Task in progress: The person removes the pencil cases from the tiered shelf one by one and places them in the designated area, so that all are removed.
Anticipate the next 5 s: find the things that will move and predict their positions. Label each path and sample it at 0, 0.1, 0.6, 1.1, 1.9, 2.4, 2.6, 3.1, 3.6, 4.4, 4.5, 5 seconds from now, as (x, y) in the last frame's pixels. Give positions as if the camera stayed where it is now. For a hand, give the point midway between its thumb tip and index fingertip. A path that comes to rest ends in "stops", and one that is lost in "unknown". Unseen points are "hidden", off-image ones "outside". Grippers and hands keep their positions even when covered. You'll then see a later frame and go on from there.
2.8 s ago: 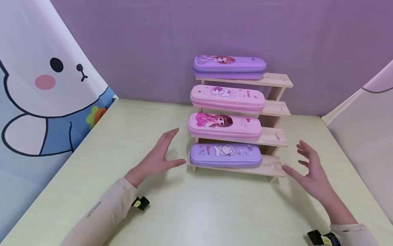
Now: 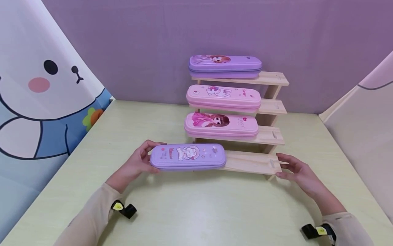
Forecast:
purple bunny pencil case: (188, 155) (184, 155) (165, 155) (149, 152) (144, 134) (149, 126) (149, 124) (156, 118) (162, 117) (165, 119) stops
left hand: (158, 159) (155, 159) (135, 158) (118, 158) (117, 147) (126, 139) (129, 137) (141, 130) (150, 128) (156, 129) (157, 129) (161, 131)

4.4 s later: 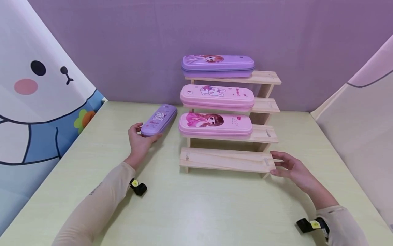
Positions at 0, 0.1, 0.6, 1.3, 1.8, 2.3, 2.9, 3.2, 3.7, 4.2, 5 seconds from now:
purple bunny pencil case: (159, 120) (159, 119) (162, 121) (165, 124) stops
left hand: (150, 130) (151, 130) (155, 132) (159, 139) (161, 141) (158, 142) (153, 135) (155, 133) (163, 131) (172, 127) (183, 122)

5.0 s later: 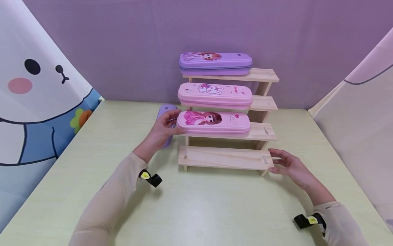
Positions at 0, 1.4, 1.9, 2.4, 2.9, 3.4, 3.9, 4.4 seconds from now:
pink princess pencil case: (214, 122) (207, 125) (196, 127) (181, 128) (167, 129) (154, 129) (141, 128) (134, 124)
left hand: (181, 121) (178, 124) (167, 126) (153, 128) (138, 130) (124, 130) (110, 131) (104, 130)

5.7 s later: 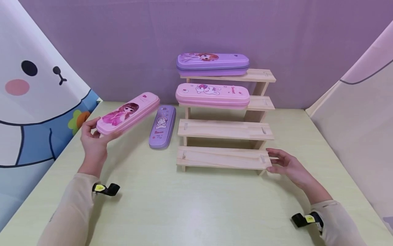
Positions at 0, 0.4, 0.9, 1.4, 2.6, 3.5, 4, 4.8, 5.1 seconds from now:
pink princess pencil case: (128, 113) (129, 111) (131, 110) (131, 113) (136, 119) (141, 121) stops
left hand: (107, 123) (111, 120) (115, 118) (117, 120) (123, 130) (135, 132) (136, 134) (135, 132) (130, 124)

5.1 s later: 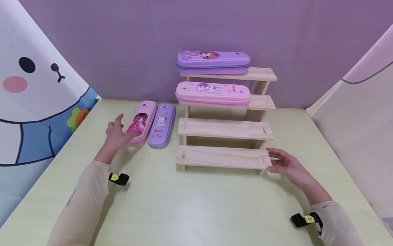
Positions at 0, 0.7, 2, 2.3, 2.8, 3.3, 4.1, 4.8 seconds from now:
left hand: (129, 123) (137, 106) (164, 94) (170, 91) (177, 87) (182, 87) (189, 99) (185, 105)

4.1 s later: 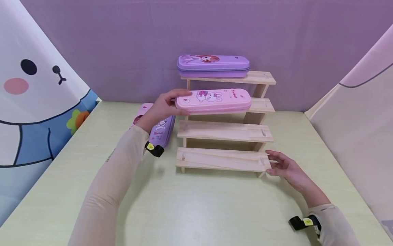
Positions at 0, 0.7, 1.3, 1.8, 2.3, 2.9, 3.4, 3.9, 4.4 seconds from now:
pink bunny pencil case: (213, 100) (210, 101) (190, 103) (175, 105) (157, 106) (140, 104) (131, 102) (121, 100) (113, 98)
left hand: (189, 102) (185, 108) (165, 111) (151, 115) (133, 117) (116, 115) (109, 114) (101, 112) (96, 112)

